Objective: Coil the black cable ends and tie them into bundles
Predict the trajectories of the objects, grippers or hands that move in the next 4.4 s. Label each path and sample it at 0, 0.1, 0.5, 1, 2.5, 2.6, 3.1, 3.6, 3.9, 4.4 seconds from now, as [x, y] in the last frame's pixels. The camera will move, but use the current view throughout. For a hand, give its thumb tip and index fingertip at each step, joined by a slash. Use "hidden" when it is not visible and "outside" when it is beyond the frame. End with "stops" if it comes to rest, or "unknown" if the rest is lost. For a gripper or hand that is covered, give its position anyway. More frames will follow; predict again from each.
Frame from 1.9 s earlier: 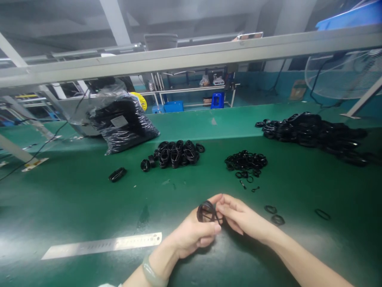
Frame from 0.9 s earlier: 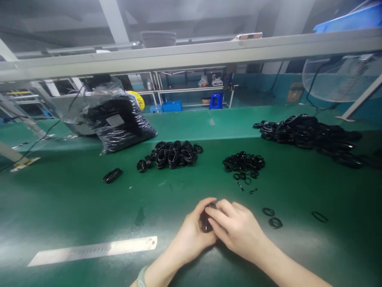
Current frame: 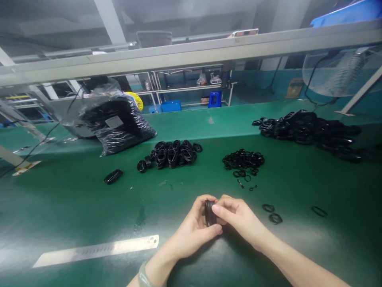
coiled black cable: [209, 213] [210, 212] [209, 214] [207, 222] [214, 215] [214, 216] [215, 215] [214, 213] [213, 214] [216, 214]
left hand: [222, 228]/[214, 201] [222, 228]/[216, 201] [223, 233]/[218, 207] [214, 239]/[213, 208] [225, 236]/[221, 201] [226, 237]/[222, 200] [225, 235]/[221, 202] [225, 232]/[218, 198] [226, 233]/[219, 199] [227, 232]/[221, 202]
right hand: [214, 205]/[216, 218] [214, 207]/[218, 223] [212, 223]/[218, 232] [215, 205]/[217, 220] [213, 211]/[222, 219] [211, 215]/[222, 223] [211, 214]/[224, 223] [212, 209]/[223, 216] [210, 215]/[224, 220] [213, 202]/[223, 215]

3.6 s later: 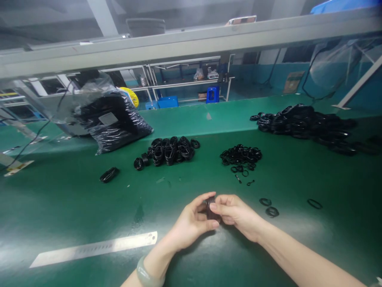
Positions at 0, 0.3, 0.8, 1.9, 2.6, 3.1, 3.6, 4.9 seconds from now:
left hand: [222, 226]/[216, 194] [223, 228]/[216, 194] [224, 227]/[218, 197] [216, 219]/[218, 202] [219, 218]/[214, 190] [223, 229]/[212, 197] [227, 233]/[215, 201] [221, 221]/[210, 193]
right hand: [209, 205]/[220, 212] [206, 211]/[221, 215] [210, 198]/[220, 210] [213, 200]/[207, 203] [216, 194]/[226, 206] [213, 197]/[221, 211] [220, 201]/[209, 202] [215, 195]/[215, 200]

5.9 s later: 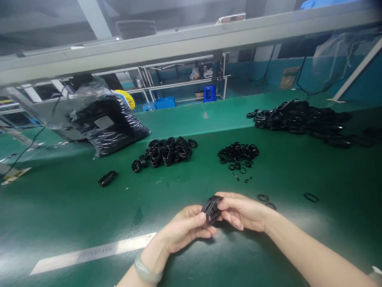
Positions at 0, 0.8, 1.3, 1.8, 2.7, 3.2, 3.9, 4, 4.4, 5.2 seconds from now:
coiled black cable: [213, 209] [210, 218] [210, 217] [209, 213] [213, 226] [205, 207] [206, 208] stops
left hand: [206, 216]/[212, 218] [201, 212]/[197, 227] [203, 209]/[196, 223] [205, 209]/[201, 218] [217, 241]/[211, 218] [217, 228]/[211, 194] [217, 225]/[210, 198] [218, 226]/[211, 198] stops
right hand: [217, 206]/[218, 205] [221, 218]/[221, 228] [217, 207]/[228, 226] [212, 207]/[225, 222] [206, 211]/[218, 222] [209, 200]/[214, 205] [209, 206]/[214, 212] [208, 206]/[213, 213] [206, 207]/[216, 215] [208, 216]/[219, 217]

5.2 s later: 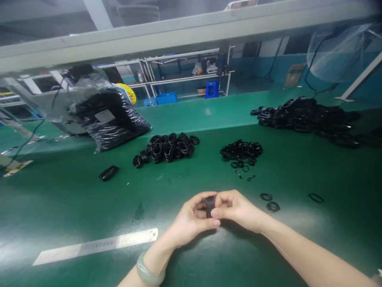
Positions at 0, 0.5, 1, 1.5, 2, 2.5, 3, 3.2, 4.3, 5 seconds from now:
coiled black cable: [210, 206] [206, 203] [208, 207] [211, 202] [211, 200] [211, 200] [214, 205] [215, 206] [204, 195] [203, 198]
left hand: [222, 225]/[215, 195] [215, 218]/[209, 191] [207, 214]/[207, 183] [220, 217]/[212, 186] [219, 215]/[213, 187] [219, 215]/[212, 190] [223, 220]/[217, 191] [222, 221]/[215, 186] [212, 209]/[202, 183] [206, 194]/[207, 198]
right hand: [210, 214]/[221, 215] [212, 204]/[221, 211] [216, 193]/[215, 202] [210, 197]/[217, 207] [211, 196]/[218, 205] [213, 192]/[218, 206] [208, 198]/[217, 209] [210, 194]/[217, 205] [209, 195]/[211, 203] [207, 205]/[215, 216]

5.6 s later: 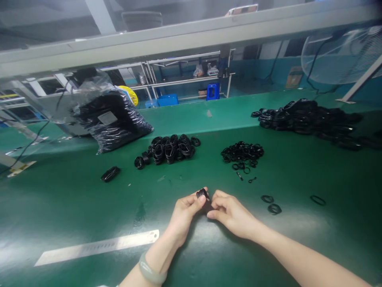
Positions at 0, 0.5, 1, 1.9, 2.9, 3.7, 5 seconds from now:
coiled black cable: [205, 200] [205, 201] [208, 200] [213, 204] [212, 204] [210, 202] [205, 199]
left hand: [204, 193]/[209, 200] [200, 192]/[205, 192] [201, 195]/[209, 201] [221, 222]/[213, 191] [222, 222]/[212, 193] [219, 215]/[212, 192] [200, 191]/[203, 183]
right hand: [208, 213]/[219, 218] [209, 209]/[211, 215] [216, 200]/[209, 200] [211, 202]/[214, 210] [211, 209]/[221, 213] [214, 198]/[211, 206] [211, 203]/[213, 213]

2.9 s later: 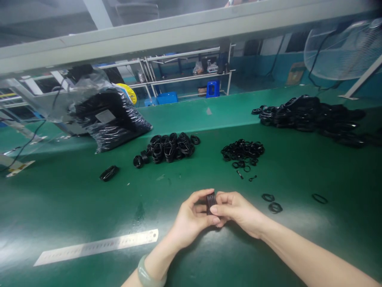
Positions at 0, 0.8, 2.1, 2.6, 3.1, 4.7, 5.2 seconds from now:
coiled black cable: [211, 204] [209, 203] [203, 199] [191, 185] [138, 159] hidden hidden
white cloth: hidden hidden hidden hidden hidden outside [377, 148]
left hand: [222, 222]/[212, 192] [219, 215]/[212, 191] [199, 190]/[202, 182] [188, 181]/[190, 183] [142, 157]/[138, 157] unknown
right hand: [210, 209]/[221, 212] [213, 198]/[210, 206] [210, 203]/[212, 212] [215, 190]/[214, 192] [211, 197]/[212, 202] outside outside

